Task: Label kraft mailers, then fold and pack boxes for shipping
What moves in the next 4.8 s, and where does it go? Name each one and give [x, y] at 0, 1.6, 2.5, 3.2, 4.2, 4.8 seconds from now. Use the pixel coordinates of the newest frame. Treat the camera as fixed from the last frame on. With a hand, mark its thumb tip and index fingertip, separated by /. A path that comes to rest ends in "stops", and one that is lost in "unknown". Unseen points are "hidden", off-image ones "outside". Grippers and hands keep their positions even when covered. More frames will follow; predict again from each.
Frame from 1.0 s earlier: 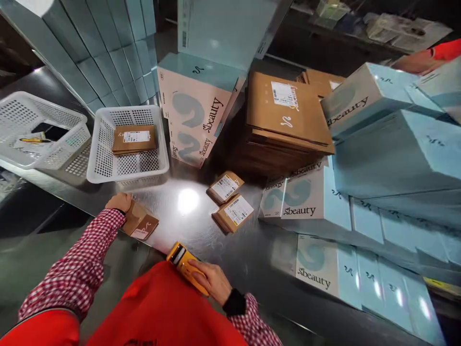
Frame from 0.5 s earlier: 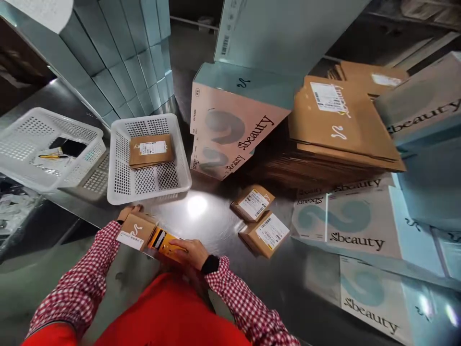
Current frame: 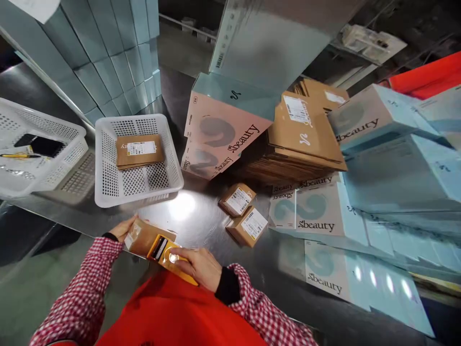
yellow and black tape dispenser: [173, 258] [213, 251] stops
small labeled kraft box: [146, 239] [142, 247] [255, 212] [263, 216] [259, 218] [259, 218]
small labeled kraft box: [140, 150] [140, 150] [140, 150] [141, 149] [146, 214] [155, 229]
left hand: [135, 212]/[142, 220] [122, 247]/[123, 239] [240, 198]/[238, 188] [151, 167]/[150, 157] [90, 216]/[104, 217] [129, 217]/[129, 204]
right hand: [177, 261]/[171, 252] [185, 249]/[183, 248] [260, 335]/outside [254, 233]/[260, 221] [132, 278]/[143, 230] unknown

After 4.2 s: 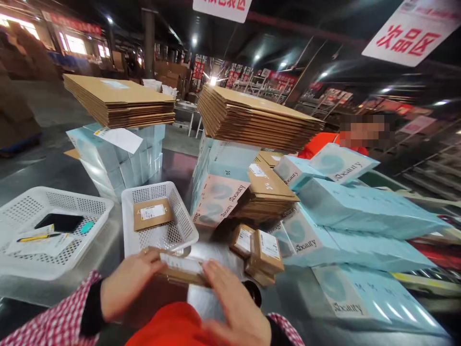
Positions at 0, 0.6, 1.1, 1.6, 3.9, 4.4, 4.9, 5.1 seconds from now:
small labeled kraft box: [183, 268] [186, 301] [189, 314] [189, 314] [166, 281] [161, 273] [164, 280] [167, 283]
flat pink packet: hidden hidden hidden hidden hidden hidden [185, 213] [209, 253]
left hand: [160, 268]/[166, 270] [168, 276]/[161, 264] [180, 316]/[173, 286] [158, 332]/[171, 310] [151, 282]/[155, 274] [150, 278]/[157, 275] [147, 276]/[153, 274] [148, 275]/[153, 274]

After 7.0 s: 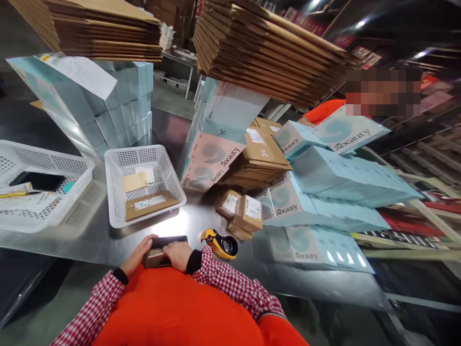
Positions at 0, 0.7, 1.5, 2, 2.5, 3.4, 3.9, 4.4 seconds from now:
yellow and black tape dispenser: [220, 244] [220, 244] [220, 244] [220, 244] [219, 245] [181, 261] [171, 261] [181, 264]
small labeled kraft box: [165, 252] [168, 257] [171, 253] [170, 257] [172, 258] [160, 269] [152, 271] [163, 269]
flat pink packet: [170, 242] [168, 260] hidden hidden hidden hidden hidden hidden
right hand: [170, 258]/[166, 253] [181, 253]/[177, 242] [186, 255]/[184, 247] [182, 263]/[184, 257] [220, 256]/[222, 249] [186, 270]/[189, 265] [178, 263]/[169, 251] [183, 263]/[176, 256]

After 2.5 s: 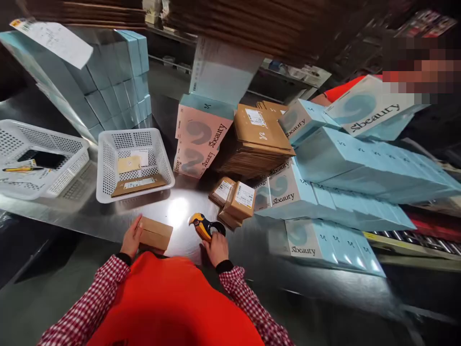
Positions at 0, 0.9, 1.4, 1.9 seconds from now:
yellow and black tape dispenser: [206, 229] [147, 240] [131, 237] [146, 237]
small labeled kraft box: [154, 235] [136, 240] [130, 242] [146, 244]
left hand: [142, 223]/[141, 215] [130, 223]/[140, 227] [135, 219]/[135, 230] [141, 221]/[143, 227]
right hand: [205, 238]/[208, 232] [159, 243]/[166, 241] [151, 236]/[147, 225] [157, 237]/[153, 231]

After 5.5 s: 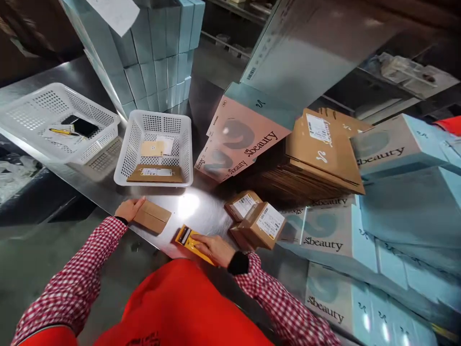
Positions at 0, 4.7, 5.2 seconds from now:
yellow and black tape dispenser: [194, 246] [203, 233] [203, 233]
small labeled kraft box: [151, 216] [276, 222] [276, 222]
small labeled kraft box: [156, 174] [137, 228] [133, 223]
right hand: [195, 245]/[190, 237] [144, 235]/[152, 217] [150, 221]/[151, 218]

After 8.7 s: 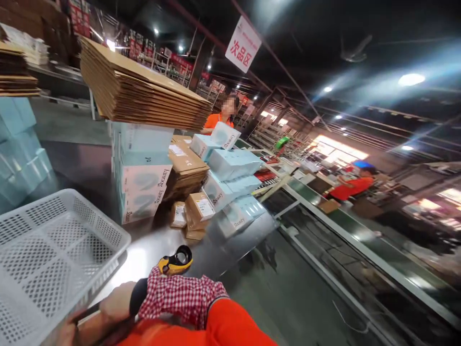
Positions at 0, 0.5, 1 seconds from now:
small labeled kraft box: hidden [117, 319] [121, 327]

